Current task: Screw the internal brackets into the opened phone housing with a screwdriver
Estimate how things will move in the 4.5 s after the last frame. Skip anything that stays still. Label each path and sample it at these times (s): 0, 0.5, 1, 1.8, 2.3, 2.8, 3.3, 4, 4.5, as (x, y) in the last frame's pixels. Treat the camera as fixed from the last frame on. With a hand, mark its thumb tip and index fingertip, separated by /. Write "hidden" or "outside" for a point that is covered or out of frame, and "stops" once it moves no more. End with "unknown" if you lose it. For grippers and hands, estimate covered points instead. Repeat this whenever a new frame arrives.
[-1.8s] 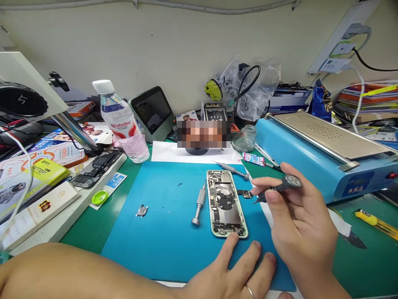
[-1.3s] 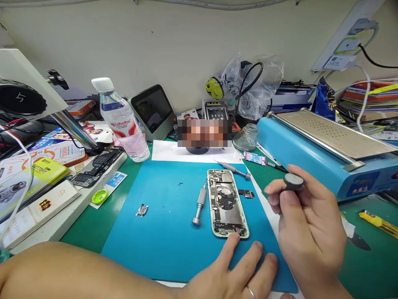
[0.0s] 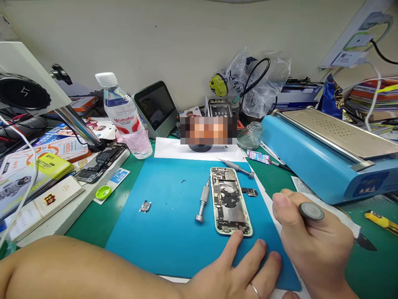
dark grey precision screwdriver: (308, 212) (275, 188) (281, 189) (272, 193) (270, 193) (275, 194) (268, 193) (264, 188) (261, 186)
right hand: (276, 194)/(289, 227) (260, 189)/(303, 150) (260, 189)/(307, 152) (257, 193)/(288, 162) (260, 195)/(274, 169) (262, 195)/(277, 176) (257, 193)/(267, 180) (258, 190)/(271, 167) (256, 190)/(264, 167)

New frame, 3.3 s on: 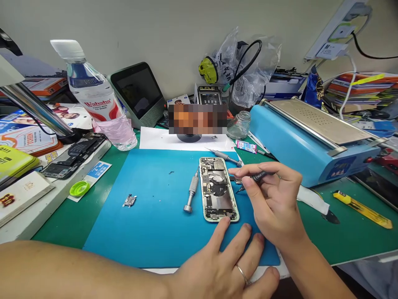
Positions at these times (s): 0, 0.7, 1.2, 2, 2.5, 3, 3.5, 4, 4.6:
dark grey precision screwdriver: (255, 179) (252, 174) (249, 173) (268, 166) (272, 165) (263, 164) (262, 169) (264, 195) (253, 193)
left hand: (261, 281)/(276, 262) (261, 279)/(278, 265) (264, 283)/(278, 262) (258, 290)/(274, 265) outside/(271, 265) (236, 293)/(270, 265) (243, 289)/(271, 265) (246, 288)/(271, 265) (253, 292)/(274, 266)
right hand: (244, 179)/(255, 166) (245, 176)/(258, 153) (244, 177)/(252, 154) (258, 168)/(284, 145) (259, 168)/(283, 145) (252, 168)/(271, 144) (252, 172)/(255, 159) (247, 175)/(244, 168) (238, 183)/(234, 169)

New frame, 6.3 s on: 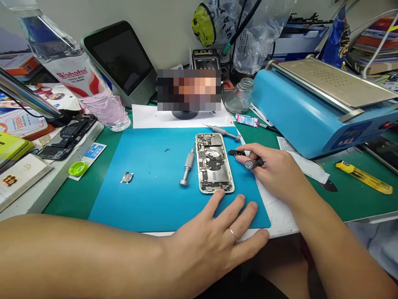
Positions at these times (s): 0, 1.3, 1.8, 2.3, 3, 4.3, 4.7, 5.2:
dark grey precision screwdriver: (253, 164) (255, 170) (253, 169) (271, 156) (275, 167) (238, 168) stops
left hand: (236, 250)/(265, 230) (256, 246)/(271, 230) (259, 246)/(272, 230) (253, 241)/(270, 228) (250, 244)/(270, 227) (249, 245)/(268, 231) (252, 244)/(269, 233) (249, 244)/(268, 231)
right hand: (240, 156)/(234, 151) (243, 159)/(235, 154) (243, 158)/(235, 154) (257, 160)/(274, 123) (250, 173)/(287, 146) (226, 175)/(249, 145) stops

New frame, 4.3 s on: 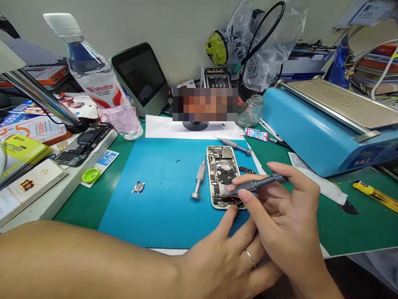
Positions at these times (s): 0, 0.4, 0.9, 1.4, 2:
dark grey precision screwdriver: (254, 185) (254, 185) (251, 186) (257, 184) (358, 197)
left hand: (264, 271)/(284, 256) (269, 270)/(286, 258) (265, 270)/(285, 256) (264, 272)/(285, 254) (294, 273)/(291, 267)
right hand: (241, 191)/(266, 163) (241, 194)/(263, 166) (241, 192)/(264, 164) (242, 191)/(268, 164) (320, 193)/outside

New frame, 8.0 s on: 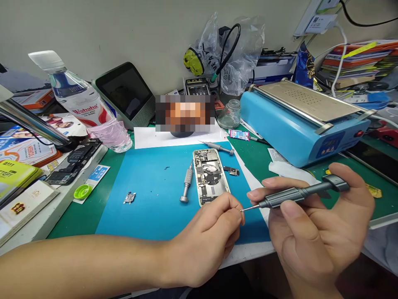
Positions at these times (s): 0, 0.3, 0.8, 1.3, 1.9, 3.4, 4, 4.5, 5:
dark grey precision screwdriver: (298, 194) (299, 195) (299, 195) (301, 195) (300, 195) (244, 175) (241, 175) (237, 177) (228, 180)
left hand: (242, 207)/(237, 225) (241, 204)/(238, 224) (240, 206)/(242, 224) (241, 206)/(243, 225) (240, 205)/(244, 222) (269, 285)/(243, 260) (247, 257)/(235, 258) stops
right hand: (281, 199)/(338, 168) (280, 198)/(335, 167) (278, 198)/(336, 168) (277, 199)/(332, 167) (274, 198)/(335, 169) (230, 186)/(253, 148) (232, 183)/(250, 149) (229, 187)/(244, 153) (222, 188)/(230, 157)

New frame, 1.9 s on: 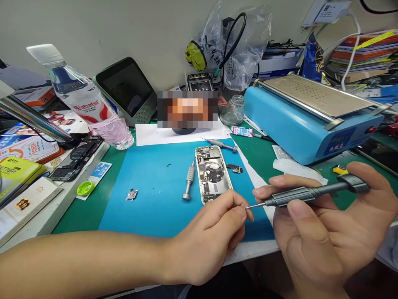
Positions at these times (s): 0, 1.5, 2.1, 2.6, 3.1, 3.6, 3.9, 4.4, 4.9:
dark grey precision screwdriver: (310, 194) (249, 172) (246, 172) (242, 175) (232, 177) (229, 177) (228, 178) (224, 184) (219, 186)
left hand: (244, 204)/(249, 221) (273, 283)/(246, 259) (251, 255)/(239, 257) (252, 255)/(239, 255) (252, 255)/(237, 256) (252, 252)/(238, 254) (252, 252)/(238, 254) (253, 249)/(238, 253) (250, 260)/(238, 253)
right hand: (281, 197)/(350, 167) (234, 183)/(260, 144) (236, 180)/(256, 145) (233, 184)/(250, 150) (226, 186)/(235, 154) (223, 187)/(230, 155) (223, 189)/(229, 157) (226, 193)/(224, 166) (232, 189)/(220, 165)

